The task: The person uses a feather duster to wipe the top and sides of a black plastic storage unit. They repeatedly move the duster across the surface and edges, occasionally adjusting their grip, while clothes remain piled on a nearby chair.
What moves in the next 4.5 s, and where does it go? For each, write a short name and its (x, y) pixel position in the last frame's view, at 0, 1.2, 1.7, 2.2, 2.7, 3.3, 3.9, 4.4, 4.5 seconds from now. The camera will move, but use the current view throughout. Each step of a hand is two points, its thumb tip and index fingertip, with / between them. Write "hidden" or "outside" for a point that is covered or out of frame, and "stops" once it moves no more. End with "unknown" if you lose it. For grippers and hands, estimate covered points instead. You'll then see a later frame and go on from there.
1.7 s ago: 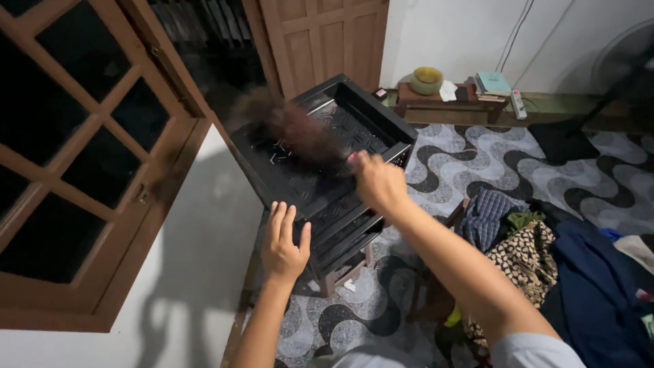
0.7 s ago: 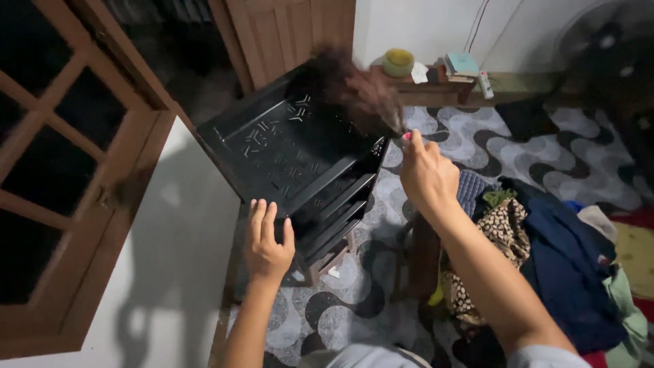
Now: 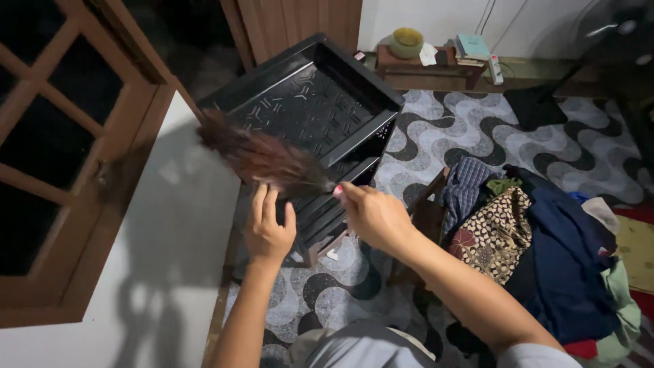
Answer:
brown feather duster: (271, 160) (351, 99) (282, 154) (287, 113) (325, 123) (306, 107) (290, 151) (358, 99) (329, 125)
right hand: (339, 201)/(338, 187) (389, 151)/(398, 142) (350, 185)/(351, 175) (341, 166)/(341, 147) (373, 172)/(377, 155) (352, 172)/(351, 149) (363, 189)/(358, 174) (392, 160)/(398, 152) (372, 179)/(373, 165)

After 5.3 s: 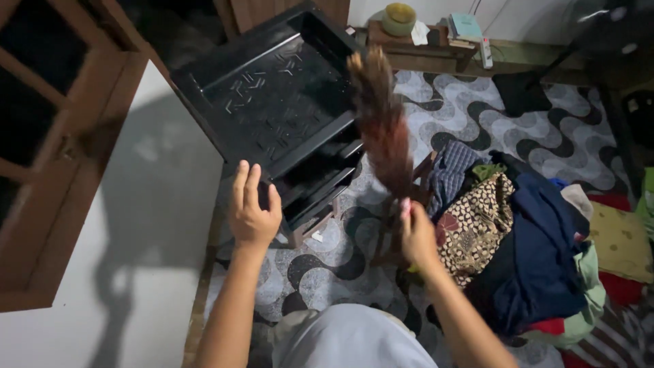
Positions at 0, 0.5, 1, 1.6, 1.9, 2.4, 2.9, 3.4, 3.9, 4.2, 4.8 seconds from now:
brown feather duster: (383, 131) (293, 191) (320, 155) (300, 175) (372, 115) (318, 208) (306, 205) (351, 160) (300, 215) (335, 165) (304, 203)
left hand: (269, 184)/(257, 166) (283, 224)/(253, 199) (310, 281)/(298, 247) (326, 266)/(324, 245) (320, 262)/(321, 243) (305, 261)/(302, 241) (300, 278)/(301, 259) (289, 283)/(291, 265) (294, 284)/(297, 265) (289, 285)/(291, 267) (287, 285)/(288, 267)
right hand: (404, 208)/(404, 204) (332, 236)/(330, 230) (370, 200)/(367, 184) (344, 192)/(339, 184) (389, 150)/(389, 141) (371, 251)/(370, 245) (330, 238)/(330, 235) (378, 191)/(383, 182) (332, 246)/(334, 233) (351, 184)/(353, 181) (337, 215)/(342, 213)

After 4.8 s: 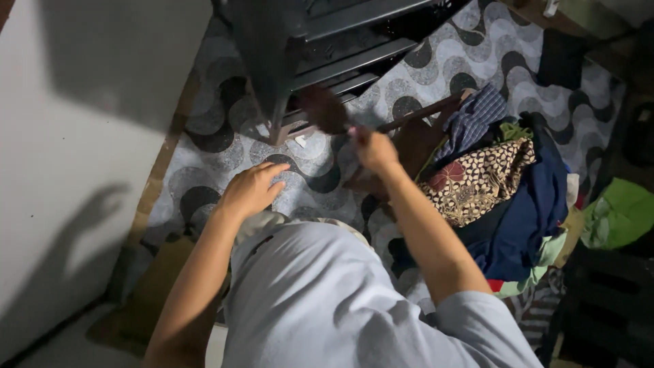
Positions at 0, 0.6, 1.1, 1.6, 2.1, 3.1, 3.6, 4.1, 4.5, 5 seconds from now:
brown feather duster: (323, 108) (341, 135) (288, 140) (298, 126) (295, 87) (315, 7) outside outside outside outside
left hand: (280, 185)/(287, 168) (277, 186)/(286, 170) (267, 184)/(276, 171) (266, 176)/(273, 164) (276, 177)/(282, 167) (254, 176)/(254, 169) (254, 67)/(269, 44) (286, 51)/(296, 4) (288, 43)/(295, 6) (285, 41)/(294, 6)
right hand: (352, 137)/(357, 137) (353, 186)/(355, 191) (319, 177)/(323, 184) (319, 157)/(322, 172) (321, 144)/(322, 141) (363, 140)/(370, 114) (401, 73)/(413, 36) (434, 59)/(453, 30) (416, 70)/(426, 41) (402, 97)/(404, 69)

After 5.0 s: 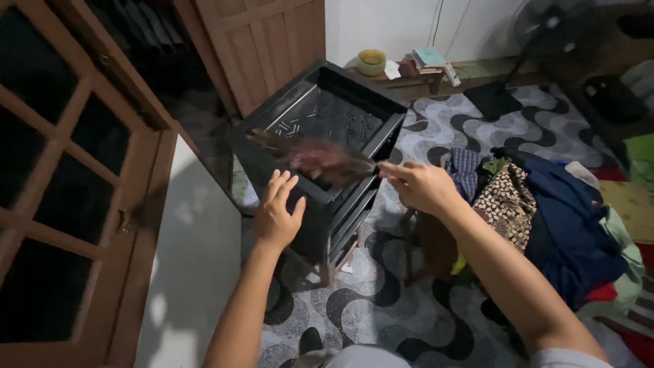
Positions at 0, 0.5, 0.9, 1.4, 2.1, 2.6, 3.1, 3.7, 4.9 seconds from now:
brown feather duster: (319, 159) (363, 113) (366, 153) (353, 167) (367, 210) (344, 210) (394, 191) (426, 170) (380, 179)
left hand: (304, 200)/(298, 180) (302, 204)/(296, 182) (302, 208)/(298, 184) (322, 216)/(309, 182) (345, 261)/(334, 232) (333, 254)/(321, 229) (321, 148)/(312, 118) (325, 175)/(318, 153) (353, 159)/(340, 148)
right hand: (392, 180)/(379, 166) (407, 156)/(403, 141) (438, 189)/(429, 174) (429, 210)/(420, 192) (409, 254)/(406, 241) (380, 237)/(377, 230) (422, 242)/(422, 237) (438, 213)/(436, 220) (399, 191)/(405, 203)

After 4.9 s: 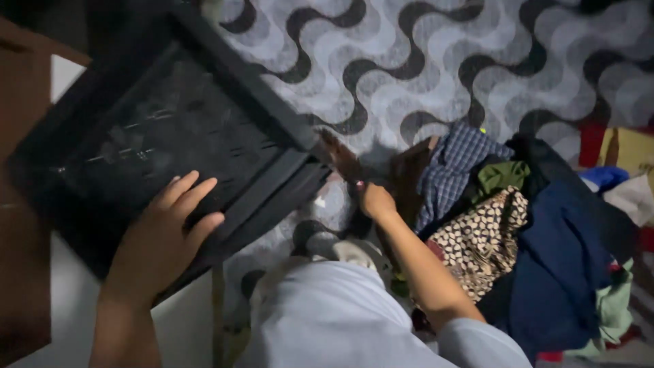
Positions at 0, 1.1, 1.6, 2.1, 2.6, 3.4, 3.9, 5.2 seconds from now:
brown feather duster: (342, 158) (304, 121) (252, 20) (179, 103) (162, 175) (228, 146) (67, 256) (237, 247)
left hand: (218, 218)/(215, 183) (258, 235)/(247, 206) (199, 247)/(189, 220) (133, 299)/(121, 269) (146, 289)/(127, 269) (158, 280)/(125, 262) (181, 273)/(136, 251) (285, 253)/(286, 266)
right hand: (359, 184)/(366, 196) (332, 159)/(335, 157) (326, 116)/(338, 102) (248, 203)/(269, 184) (245, 276)/(251, 243) (337, 233)/(328, 194) (240, 292)/(208, 267) (192, 329)/(173, 301)

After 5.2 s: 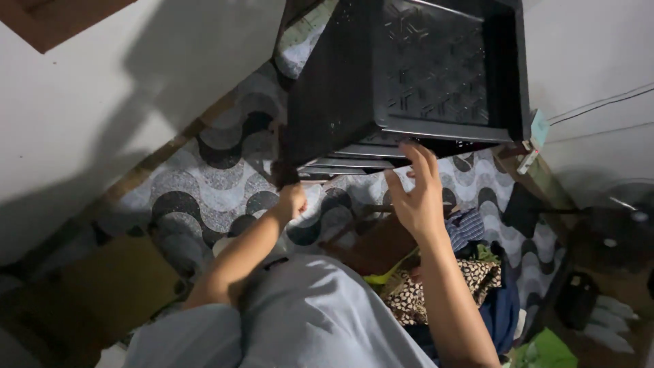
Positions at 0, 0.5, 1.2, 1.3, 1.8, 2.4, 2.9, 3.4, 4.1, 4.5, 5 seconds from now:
brown feather duster: (283, 164) (315, 78) (412, 29) (404, 61) (414, 40) (548, 72) (498, 79) (465, 81) (488, 118) (379, 186) (359, 132)
left hand: (313, 198)/(310, 207) (320, 142)/(316, 141) (376, 158)/(386, 144) (376, 143)/(386, 122) (379, 122)/(379, 100) (380, 117)/(382, 98) (378, 116)/(379, 99) (378, 116)/(380, 98) (378, 114)/(381, 96) (363, 136)/(373, 98) (337, 186)/(334, 160)
right hand: (387, 172)/(403, 146) (400, 165)/(417, 143) (399, 153)/(392, 146) (412, 163)/(411, 160) (439, 137)/(447, 116) (500, 163)/(518, 129) (475, 177)/(482, 144) (457, 183)/(461, 152) (465, 218)/(485, 192) (390, 267)/(398, 249) (355, 169)/(356, 149)

